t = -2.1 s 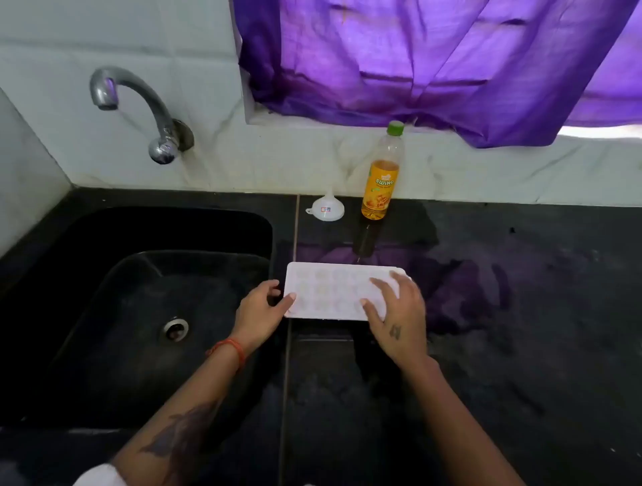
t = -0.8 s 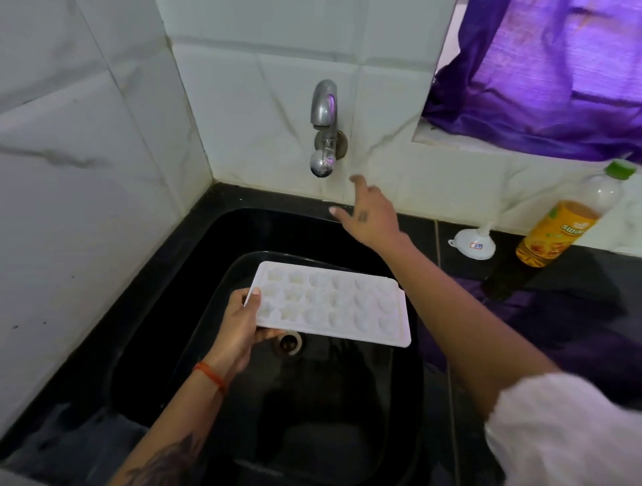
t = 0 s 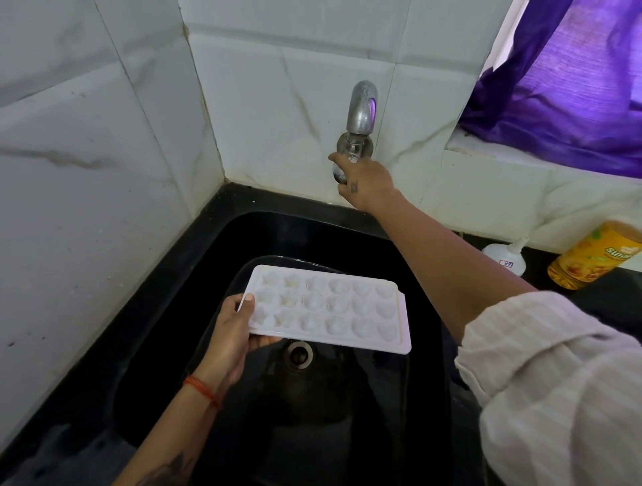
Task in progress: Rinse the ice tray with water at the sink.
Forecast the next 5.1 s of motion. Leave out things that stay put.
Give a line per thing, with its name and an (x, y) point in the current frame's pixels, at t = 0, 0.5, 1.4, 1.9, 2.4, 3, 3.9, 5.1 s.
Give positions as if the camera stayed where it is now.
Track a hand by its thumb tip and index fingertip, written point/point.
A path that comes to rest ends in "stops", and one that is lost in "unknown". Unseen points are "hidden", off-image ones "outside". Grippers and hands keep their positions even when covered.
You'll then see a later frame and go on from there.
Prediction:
white ice tray: (327, 309) (322, 321) (338, 265) (354, 258) (391, 273) (282, 274) (353, 251) (406, 271)
left hand: (250, 291)/(259, 296) (246, 295)/(256, 298) (267, 284)/(278, 264) (291, 280)/(297, 276) (319, 265)/(328, 252) (210, 290)/(216, 277) (276, 244)/(297, 259) (337, 257)/(339, 241)
right hand: (344, 182)/(335, 157) (359, 304)/(359, 302) (396, 263)/(397, 250) (405, 238)/(408, 224) (458, 293)/(448, 276) (341, 268)/(344, 255) (420, 253)/(420, 231) (467, 288)/(480, 266)

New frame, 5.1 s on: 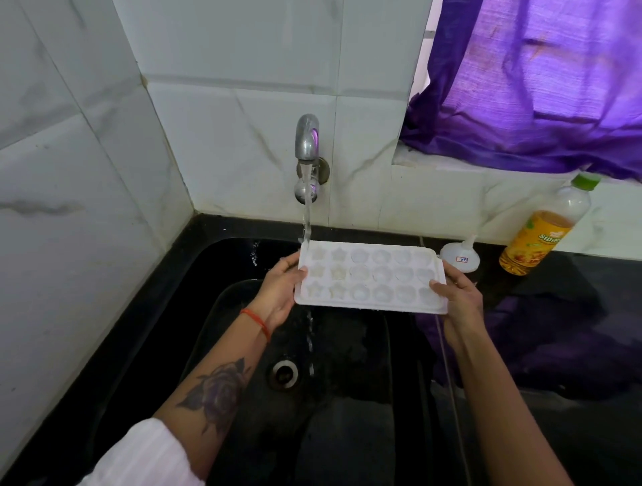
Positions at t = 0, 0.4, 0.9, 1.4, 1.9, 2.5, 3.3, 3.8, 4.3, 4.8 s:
white ice tray: (371, 277) (336, 265) (285, 272) (273, 290) (292, 276) (251, 277) (355, 274) (304, 289) (290, 298) (289, 299)
left hand: (307, 271)/(308, 257) (275, 262)/(271, 241) (223, 271)/(215, 255) (209, 296)/(213, 285) (231, 265)/(228, 251) (186, 285)/(181, 271) (302, 296)/(303, 288) (256, 272)/(258, 255) (235, 309)/(237, 294) (242, 316)/(241, 303)
right hand: (426, 285)/(436, 263) (393, 274)/(402, 252) (343, 266)/(350, 246) (329, 277)/(333, 263) (350, 283)/(357, 265) (310, 265)/(317, 238) (408, 253)/(413, 236) (360, 318)/(365, 310) (363, 291)/(355, 284) (304, 206)/(305, 186)

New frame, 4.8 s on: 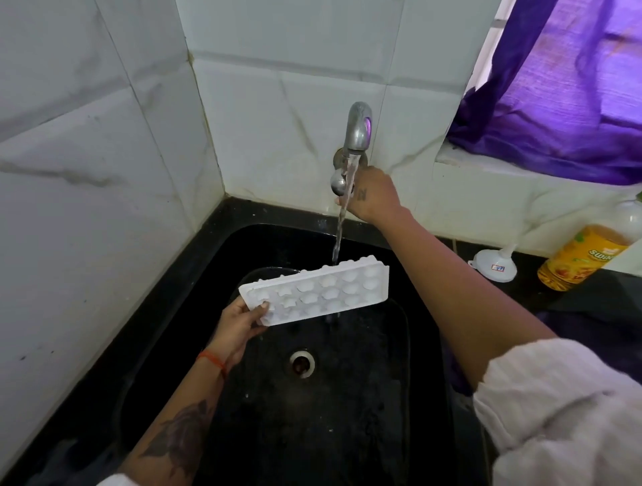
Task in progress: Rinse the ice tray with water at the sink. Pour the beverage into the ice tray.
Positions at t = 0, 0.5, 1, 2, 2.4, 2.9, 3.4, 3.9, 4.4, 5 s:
white ice tray: (317, 292) (314, 288) (329, 294) (343, 317) (372, 351) (536, 418) (598, 456) stops
orange beverage bottle: (592, 248) (592, 248) (592, 248) (592, 248) (592, 248) (592, 248) (592, 248) (592, 248) (594, 248) (639, 290)
left hand: (268, 304)/(267, 291) (263, 300)/(264, 287) (278, 305)/(279, 293) (286, 321)/(281, 301) (300, 334)/(302, 325) (453, 398)/(447, 374) (520, 427)/(503, 401) (571, 382)/(544, 349) (594, 335)/(568, 294) (576, 355)/(559, 324)
right hand: (340, 198)/(343, 178) (334, 183)/(338, 180) (388, 287)/(376, 267) (403, 328)/(385, 307) (444, 346)/(451, 327) (624, 406)/(615, 412) outside outside (603, 250)/(638, 223) outside

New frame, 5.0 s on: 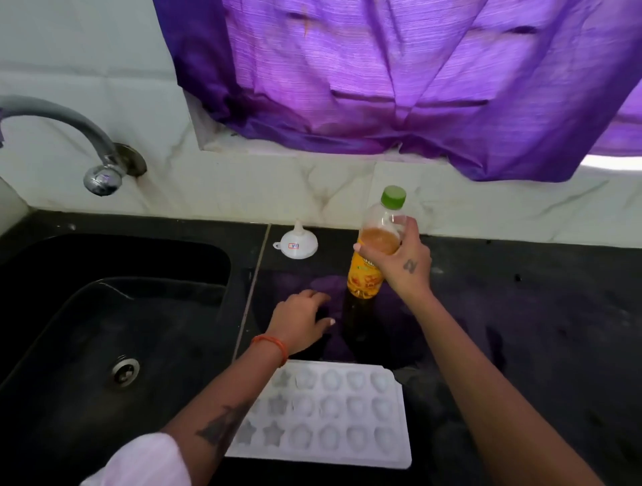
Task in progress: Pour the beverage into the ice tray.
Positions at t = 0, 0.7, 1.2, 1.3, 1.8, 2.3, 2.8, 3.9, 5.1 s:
orange beverage bottle: (375, 248) (381, 297) (384, 294) (383, 295) (379, 296) stops
green bottle cap: (393, 196) (399, 249) (406, 236) (401, 238) (396, 246) (395, 246) (392, 248) (397, 253) (444, 243)
left hand: (332, 317)/(329, 291) (402, 324)/(380, 274) (404, 314)/(383, 268) (399, 315)/(379, 269) (393, 321)/(372, 270) (391, 321)/(373, 272) (391, 319)/(373, 269) (390, 319)/(374, 271) (388, 323)/(377, 274)
right hand: (355, 244)/(389, 220) (381, 273)/(416, 232) (386, 231)/(404, 222) (382, 234)/(397, 225) (374, 250)/(387, 230) (377, 251)/(397, 240) (372, 251)/(385, 237) (389, 255)/(369, 233) (435, 262)/(424, 226)

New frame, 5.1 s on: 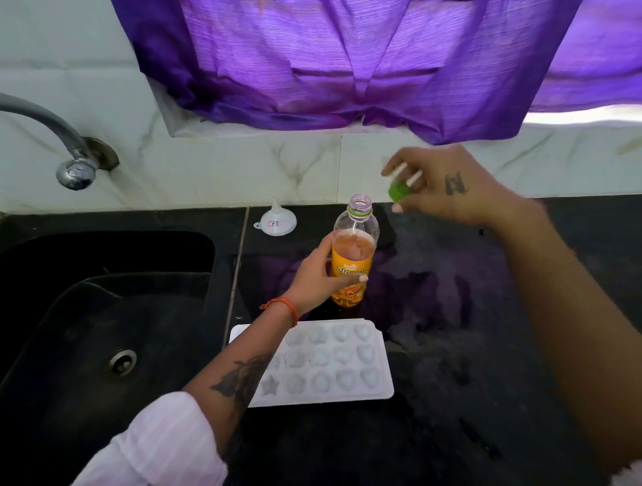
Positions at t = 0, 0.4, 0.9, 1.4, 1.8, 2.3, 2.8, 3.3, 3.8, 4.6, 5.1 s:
orange beverage bottle: (353, 257) (353, 256) (352, 255) (354, 254) (361, 259) (350, 266) (332, 282) (326, 296) (325, 300) (329, 304) (331, 300)
green bottle cap: (399, 190) (391, 304) hidden hidden hidden hidden hidden hidden hidden hidden hidden
small white funnel: (277, 220) (277, 220) (277, 220) (278, 215) (224, 225) (226, 327) (212, 352) (222, 334) (231, 335) stops
left hand: (363, 276)/(350, 234) (352, 292)/(340, 254) (284, 237)/(273, 193) (272, 216)/(277, 204) (231, 238)/(237, 237) (241, 342)/(230, 288) (245, 360)/(208, 289) (260, 345)/(227, 298) (252, 358)/(228, 300) (250, 350)/(236, 298) (245, 348)/(235, 299)
right hand: (395, 210)/(383, 180) (380, 318)/(382, 296) (325, 275)/(381, 220) (327, 267)/(361, 237) (333, 269)/(367, 237) (320, 286)/(356, 237) (307, 315)/(336, 252) (309, 328)/(328, 269) (320, 324)/(323, 269) (328, 325)/(316, 276) (327, 315)/(312, 270)

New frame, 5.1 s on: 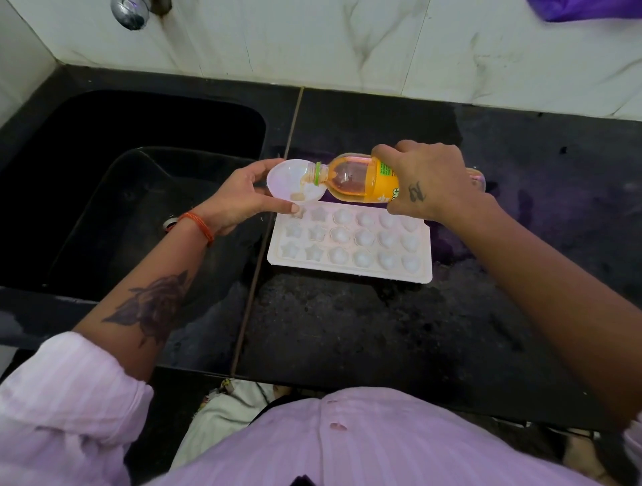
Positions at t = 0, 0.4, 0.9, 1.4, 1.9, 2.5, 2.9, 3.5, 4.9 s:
orange beverage bottle: (389, 179) (388, 179) (390, 183) (408, 189) (419, 187) (414, 189) (435, 192) (448, 195) (468, 210)
small white funnel: (296, 182) (295, 183) (301, 177) (319, 184) (322, 187) (324, 183) (341, 187) (346, 188) (371, 192)
left hand: (296, 211)/(289, 167) (297, 211)/(289, 166) (301, 206)/(294, 161) (319, 214)/(313, 170) (323, 218)/(317, 172) (324, 214)/(320, 165) (339, 219)/(338, 168) (344, 219)/(344, 171) (366, 224)/(367, 176)
right hand: (381, 195)/(375, 144) (379, 195)/(373, 144) (379, 205)/(383, 150) (403, 211)/(402, 154) (408, 204)/(406, 150) (406, 211)/(408, 153) (423, 212)/(426, 156) (430, 210)/(434, 156) (458, 229)/(461, 174)

